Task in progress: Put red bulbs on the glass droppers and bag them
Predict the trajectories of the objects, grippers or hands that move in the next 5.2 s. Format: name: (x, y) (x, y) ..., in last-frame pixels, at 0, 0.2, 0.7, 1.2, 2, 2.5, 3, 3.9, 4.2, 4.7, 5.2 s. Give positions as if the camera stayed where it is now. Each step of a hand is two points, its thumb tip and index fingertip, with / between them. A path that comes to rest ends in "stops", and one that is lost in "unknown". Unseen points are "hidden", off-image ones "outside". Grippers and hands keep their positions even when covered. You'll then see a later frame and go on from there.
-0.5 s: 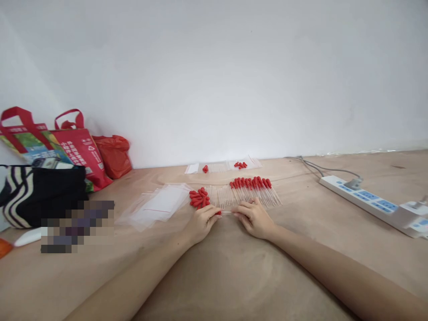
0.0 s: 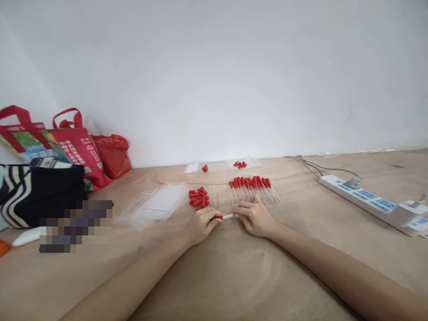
red rubber bulb: (218, 218) (218, 217) (219, 218) (235, 178) (231, 183) hidden hidden hidden hidden hidden hidden
clear glass dropper tube: (230, 216) (229, 216) (228, 216) (238, 189) hidden hidden hidden hidden hidden hidden hidden
red rubber bulb: hidden hidden hidden (202, 203) (199, 205) (200, 205) (217, 211) (219, 217) (218, 218) (218, 221) (215, 212)
clear glass dropper tube: hidden hidden hidden hidden hidden (231, 189) (232, 208) (230, 214) (230, 216) (229, 219) (227, 214)
left hand: (221, 219)/(222, 221) (221, 218)/(222, 220) (223, 218)/(223, 221) (208, 203)/(207, 199) (207, 206)/(202, 203) (206, 203)/(205, 202) (219, 213)/(220, 209) (222, 217)/(223, 218) (221, 216)/(222, 219) (223, 221)/(222, 224) (218, 212)/(219, 207)
right hand: (237, 216)/(234, 219) (237, 216)/(234, 219) (234, 217)/(234, 221) (239, 186)/(239, 187) (230, 194)/(234, 198) (233, 192)/(233, 195) (239, 213)/(236, 213) (245, 214)/(233, 216) (245, 216)/(232, 217) (234, 217)/(234, 224) (232, 214)/(231, 216)

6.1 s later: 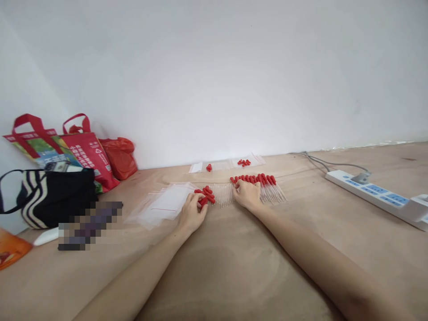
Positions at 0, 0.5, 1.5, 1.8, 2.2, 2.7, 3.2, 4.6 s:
red rubber bulb: (203, 202) (203, 204) (220, 209) (221, 211) (224, 218) (223, 220) (224, 220) hidden
clear glass dropper tube: hidden (231, 192) (235, 208) (234, 211) (236, 215) (236, 217) (235, 218) hidden
left hand: (205, 205)/(206, 199) (206, 200)/(210, 198) (222, 212)/(225, 208) (224, 213)/(227, 212) (226, 218)/(229, 220) (229, 220)/(229, 222) (229, 220)/(229, 222) (203, 201)/(204, 202)
right hand: (236, 188)/(237, 189) (233, 191)/(237, 194) (246, 213)/(240, 212) (245, 215)/(240, 214) (252, 211)/(240, 214) (245, 215)/(242, 219) (241, 215)/(243, 225) (235, 193)/(235, 195)

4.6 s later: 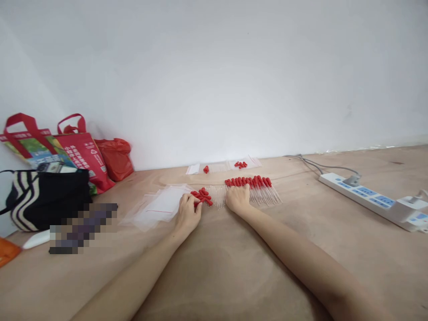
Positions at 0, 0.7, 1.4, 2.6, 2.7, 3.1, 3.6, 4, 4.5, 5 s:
red rubber bulb: (196, 204) (221, 209) (221, 213) (222, 221) (221, 219) (238, 182) (234, 179) hidden hidden hidden
clear glass dropper tube: (226, 193) (241, 203) (234, 214) (232, 221) (232, 220) (244, 189) (236, 188) hidden hidden hidden
red rubber bulb: hidden hidden hidden hidden hidden (203, 210) (206, 204) (206, 205) (213, 211) (219, 211)
clear glass dropper tube: hidden hidden hidden hidden hidden hidden hidden (222, 194) (239, 202) (231, 212)
left hand: (200, 203)/(201, 203) (217, 212)/(224, 207) (223, 215)/(227, 216) (227, 222)/(228, 225) (225, 220)/(227, 219) (207, 211)/(206, 206) (205, 208)/(206, 204) (206, 207)/(208, 202) (213, 212)/(217, 207) (219, 213)/(223, 212)
right hand: (231, 194)/(232, 197) (254, 210)/(243, 205) (245, 218)/(235, 216) (237, 220)/(239, 229) (236, 222)/(239, 229) (243, 188)/(242, 189) (232, 186)/(235, 189) (224, 192)/(226, 195) (243, 205)/(240, 206) (237, 215)/(233, 215)

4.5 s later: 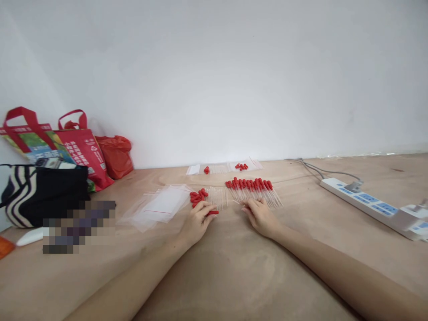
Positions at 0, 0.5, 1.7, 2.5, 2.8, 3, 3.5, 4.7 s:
red rubber bulb: (213, 212) (219, 213) (220, 224) (251, 183) (248, 184) hidden hidden hidden
clear glass dropper tube: (240, 204) (231, 215) (231, 222) (256, 192) hidden hidden hidden hidden
red rubber bulb: hidden (182, 212) (182, 212) (194, 206) (198, 204) (201, 203) (207, 210) (222, 221)
clear glass dropper tube: hidden hidden hidden hidden hidden hidden (221, 198) (232, 218)
left hand: (214, 214)/(218, 209) (220, 215)/(223, 214) (226, 225)/(225, 228) (191, 213)/(196, 208) (186, 211)/(195, 207) (195, 209)/(204, 206) (205, 211)/(213, 205) (222, 221)/(226, 222)
right hand: (244, 207)/(241, 208) (238, 218)/(234, 217) (235, 222)/(235, 227) (251, 186)/(250, 190) (246, 186)/(249, 189) (239, 186)/(243, 187) (223, 195)/(226, 196) (242, 218)/(235, 221)

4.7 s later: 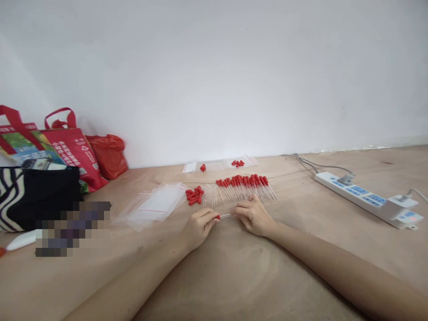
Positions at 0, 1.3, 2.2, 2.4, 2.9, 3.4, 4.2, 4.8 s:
red rubber bulb: hidden hidden hidden hidden (197, 199) (205, 199) (212, 206) (214, 215)
clear glass dropper tube: hidden hidden hidden hidden (216, 194) (224, 195) (225, 208) (224, 213)
left hand: (218, 218)/(222, 219) (216, 216)/(218, 206) (198, 206)/(199, 201) (198, 206)/(199, 202) (202, 196)/(197, 198) (204, 201)/(204, 201) (213, 208)/(216, 210) (217, 215)/(217, 220)
right hand: (238, 214)/(232, 217) (231, 211)/(227, 213) (230, 193)/(232, 193) (228, 194)/(231, 194) (220, 192)/(222, 192) (225, 196)/(226, 198) (230, 209)/(222, 209) (233, 212)/(220, 213)

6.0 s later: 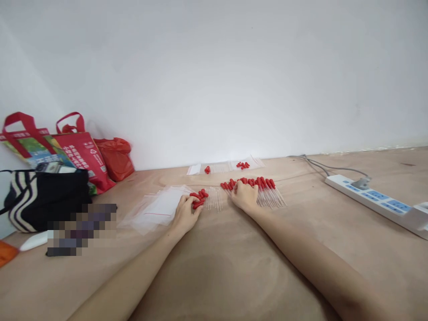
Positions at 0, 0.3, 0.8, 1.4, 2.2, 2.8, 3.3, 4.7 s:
red rubber bulb: (198, 204) (196, 204) (198, 204) (216, 212) (220, 220) (221, 222) (225, 194) hidden
clear glass dropper tube: hidden hidden (218, 196) (233, 210) (230, 218) (231, 221) (235, 202) hidden
left hand: (201, 206)/(200, 203) (198, 203)/(199, 202) (201, 204)/(203, 203) (220, 214)/(220, 212) (223, 221)/(226, 224) (224, 223)/(225, 227) (210, 209)/(208, 198) (203, 205)/(207, 202)
right hand: (236, 191)/(236, 190) (223, 193)/(227, 196) (220, 195)/(223, 198) (243, 214)/(236, 212) (244, 217)/(232, 217) (236, 221)/(234, 225) (236, 204)/(236, 209) (222, 197)/(225, 198)

